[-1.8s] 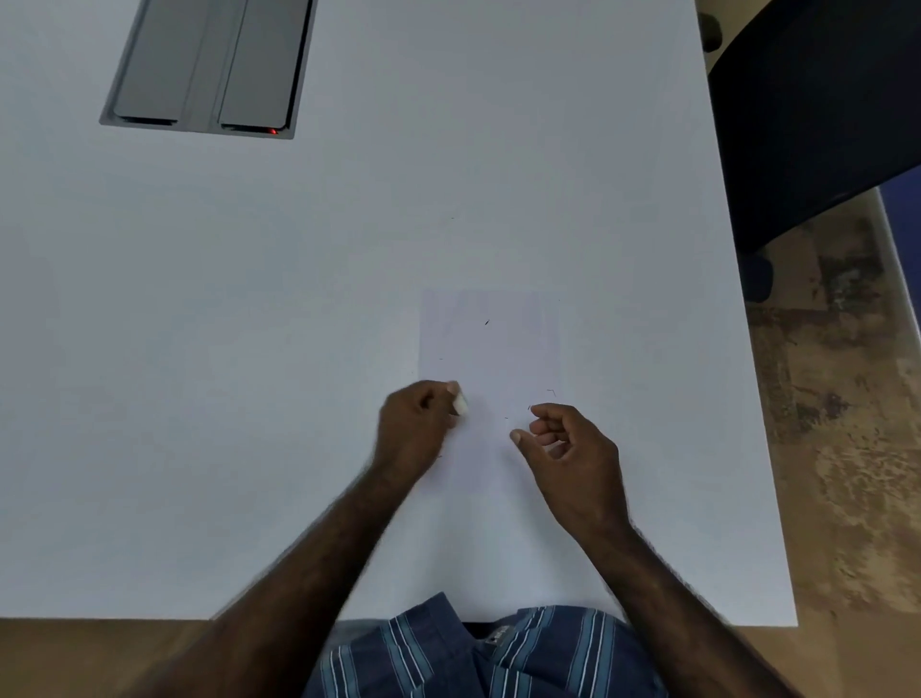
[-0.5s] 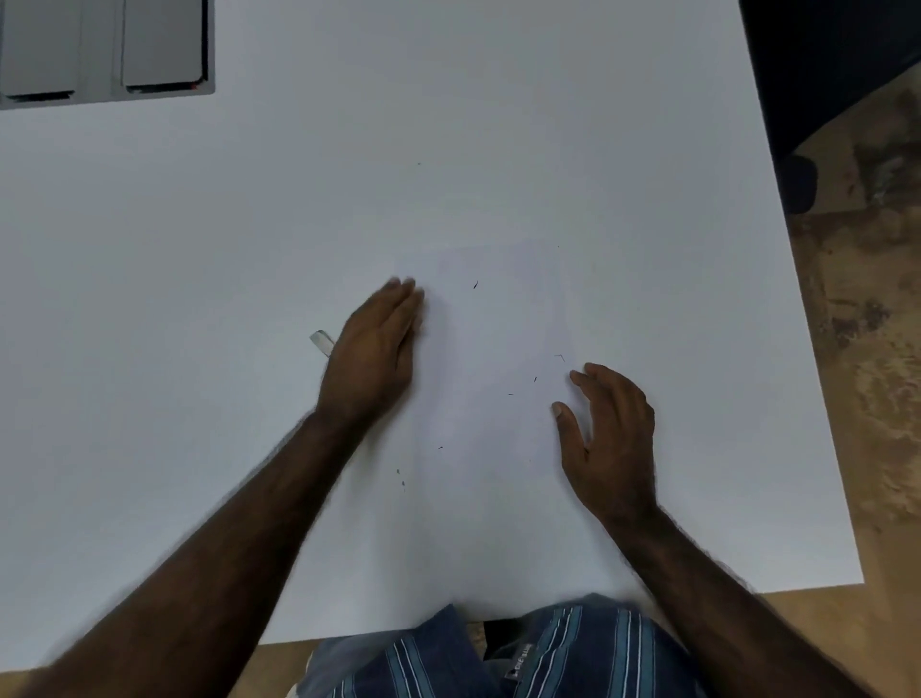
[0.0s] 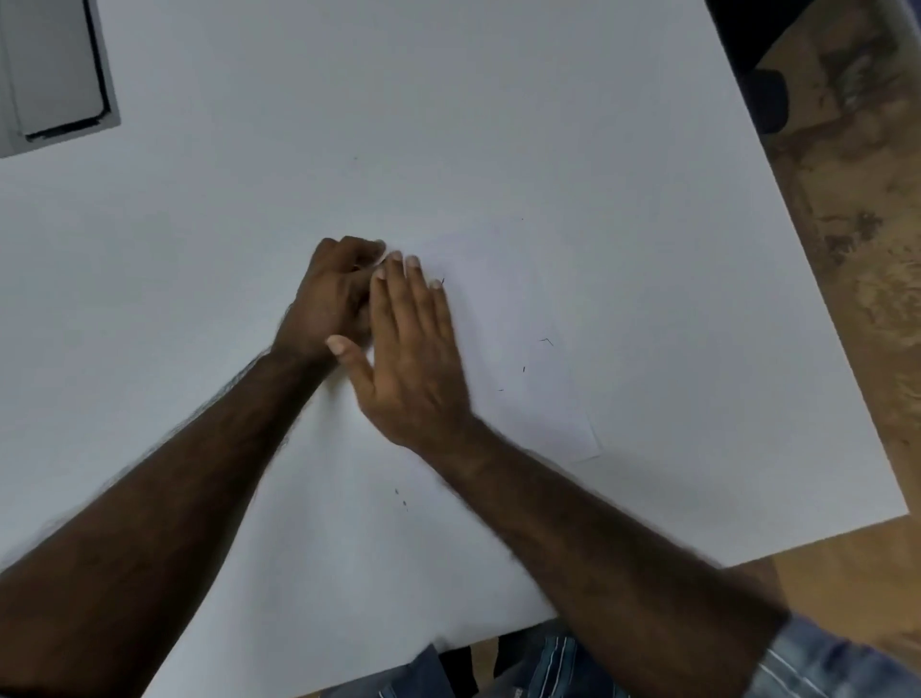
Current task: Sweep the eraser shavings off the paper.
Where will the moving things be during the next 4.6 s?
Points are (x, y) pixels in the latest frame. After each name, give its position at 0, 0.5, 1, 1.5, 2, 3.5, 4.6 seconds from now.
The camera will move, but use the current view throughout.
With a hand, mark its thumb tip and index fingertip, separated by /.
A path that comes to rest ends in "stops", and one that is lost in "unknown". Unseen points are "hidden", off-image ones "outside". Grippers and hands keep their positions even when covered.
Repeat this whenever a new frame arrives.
dark eraser shavings: (525, 367) (471, 311) (576, 351) (593, 368) (593, 368) (593, 368) (648, 368)
right hand: (341, 331)/(392, 271) (472, 364)/(548, 333) (459, 374)/(523, 331) (344, 411)/(390, 342) (321, 435)/(359, 362) (484, 398)/(545, 348) (537, 402)/(601, 364)

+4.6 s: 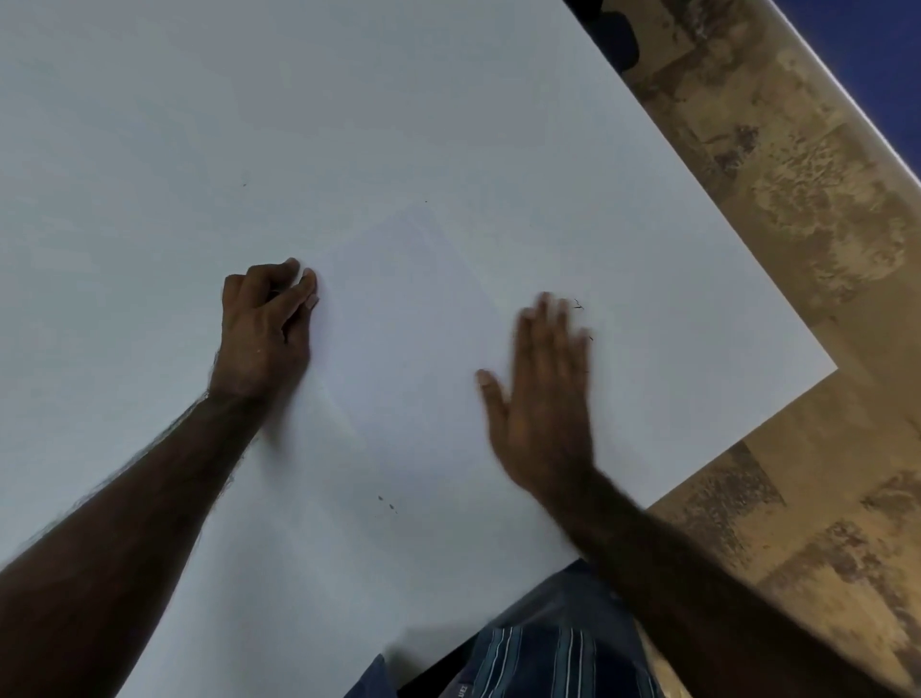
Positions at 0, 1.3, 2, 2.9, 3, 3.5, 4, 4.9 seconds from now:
white sheet of paper: (427, 343) (447, 372) (493, 410) (304, 356) (259, 373) (218, 405) (266, 399) (381, 331)
dark eraser shavings: (578, 305) (596, 318) stops
left hand: (301, 295)/(306, 277) (334, 307)/(306, 294) (436, 425)/(397, 451) (207, 403)/(208, 375) (155, 422)/(159, 397) (113, 454)/(109, 425) (170, 428)/(166, 404) (315, 364)/(268, 350)
right hand: (487, 368)/(536, 314) (503, 396)/(537, 326) (490, 390)/(537, 303) (454, 402)/(441, 355) (412, 502)/(397, 412) (513, 375)/(535, 296) (361, 338)/(364, 269) (506, 483)/(472, 420)

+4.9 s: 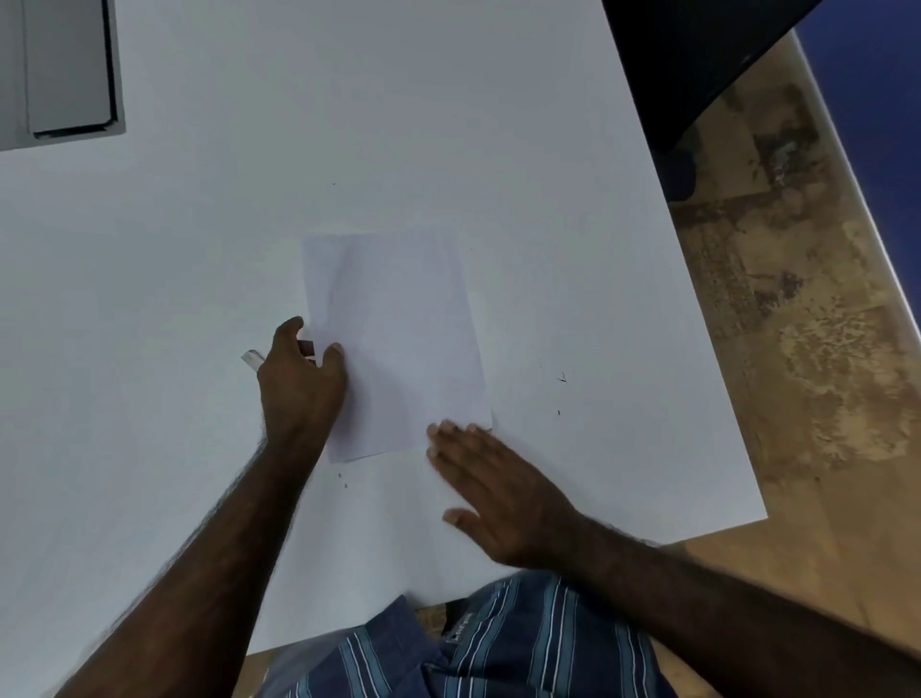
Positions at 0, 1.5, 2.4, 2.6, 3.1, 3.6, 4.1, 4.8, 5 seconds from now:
left hand: (332, 346)/(300, 321) (417, 458)/(408, 410) (451, 503)/(449, 449) (480, 538)/(491, 485) (484, 540)/(491, 485) (502, 537)/(501, 479) (541, 618)/(531, 557) (540, 507)/(454, 468) (605, 512)/(539, 458)
right hand: (446, 502)/(438, 440) (552, 381)/(572, 309) (518, 564)/(488, 518) (529, 549)/(496, 505) (541, 559)/(511, 502) (570, 485)/(561, 435) (605, 521)/(585, 488) (618, 484)/(640, 421) (626, 480)/(643, 418)

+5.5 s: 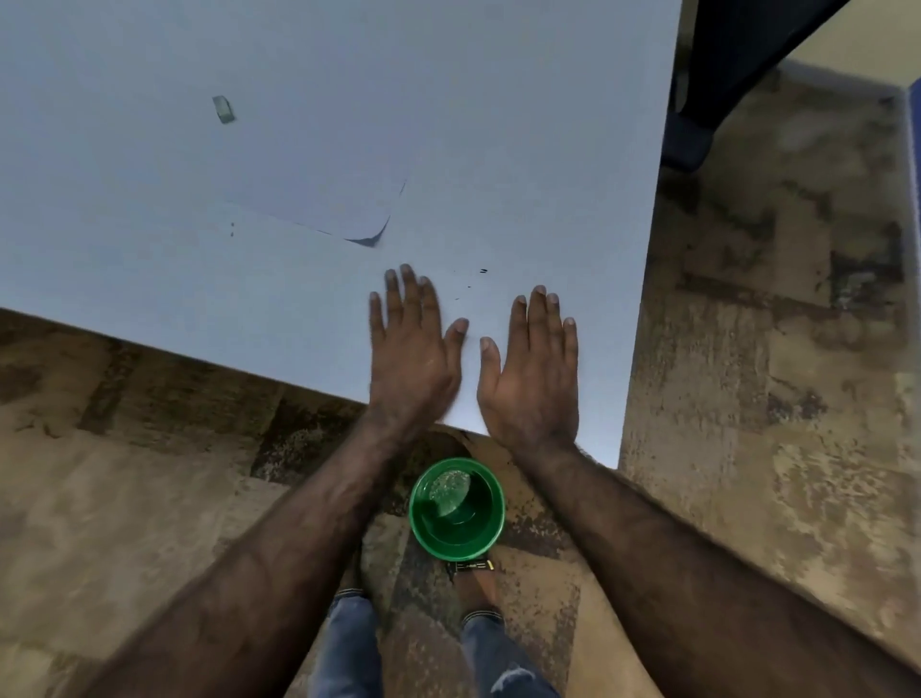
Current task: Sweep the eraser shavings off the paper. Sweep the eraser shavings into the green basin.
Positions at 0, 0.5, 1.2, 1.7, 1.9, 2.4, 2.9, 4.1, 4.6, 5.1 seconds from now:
green plastic basin: (456, 509) (456, 509) (456, 509) (452, 508) (455, 508) (445, 509) (385, 542) (395, 501) (394, 496) (386, 500)
dark eraser shavings: (481, 273) (481, 273) (481, 273) (481, 273) (481, 273) (481, 273) (481, 273) (448, 305) (431, 343) (425, 314)
left hand: (458, 319)/(419, 275) (439, 390)/(422, 343) (405, 539)/(396, 527) (416, 535)/(394, 524) (423, 529)/(408, 519) (410, 529)/(404, 520) (324, 543)/(330, 531) (318, 501)/(332, 487) (318, 500)/(329, 482) (307, 503)/(318, 490)
right hand: (494, 338)/(533, 299) (499, 350)/(519, 308) (489, 528)/(491, 487) (478, 531)/(490, 485) (479, 517)/(502, 477) (472, 502)/(480, 491) (441, 529)/(449, 500) (440, 347)/(448, 261) (439, 294)/(451, 223) (410, 474)/(386, 379)

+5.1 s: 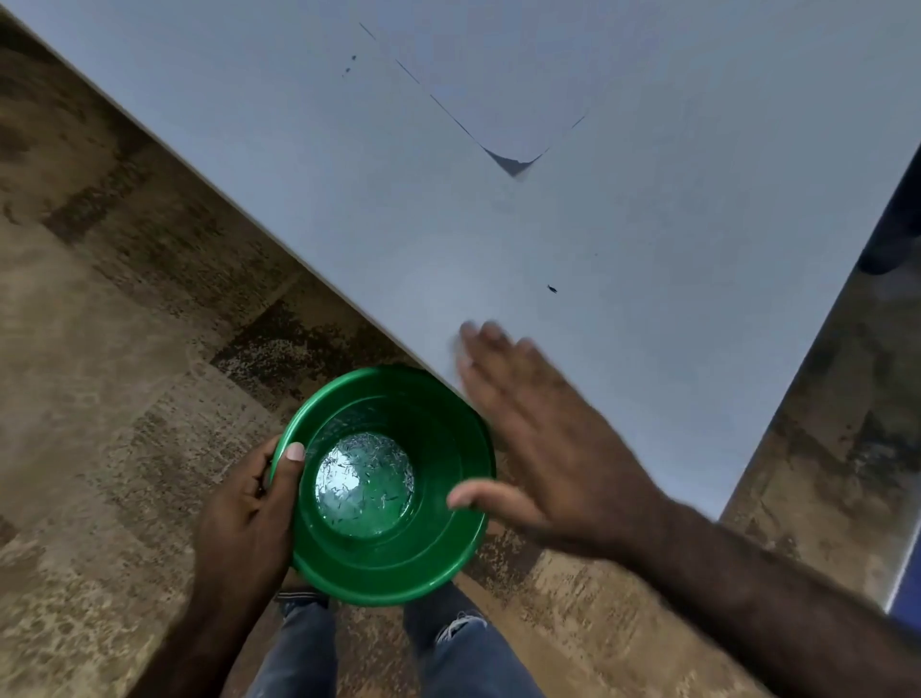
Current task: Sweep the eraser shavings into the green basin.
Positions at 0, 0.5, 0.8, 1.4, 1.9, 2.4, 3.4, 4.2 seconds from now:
green plastic basin: (383, 485) (388, 483) (386, 477) (383, 466) (382, 451) (371, 453) (393, 526) (413, 499)
dark eraser shavings: (551, 289) (473, 379) (480, 388) hidden hidden hidden hidden hidden
left hand: (289, 447)/(305, 433) (293, 444)/(314, 428) (292, 437)/(314, 421) (298, 426)/(320, 412) (293, 408)/(313, 393) (287, 405)/(313, 397) (351, 465)/(370, 457) (371, 478)/(371, 466)
right hand: (451, 483)/(471, 348) (492, 386)/(534, 270) (409, 570)/(414, 425) (386, 518)/(421, 371) (625, 208)/(697, 166) (342, 542)/(369, 408) (442, 539)/(491, 518) (440, 506)/(460, 497)

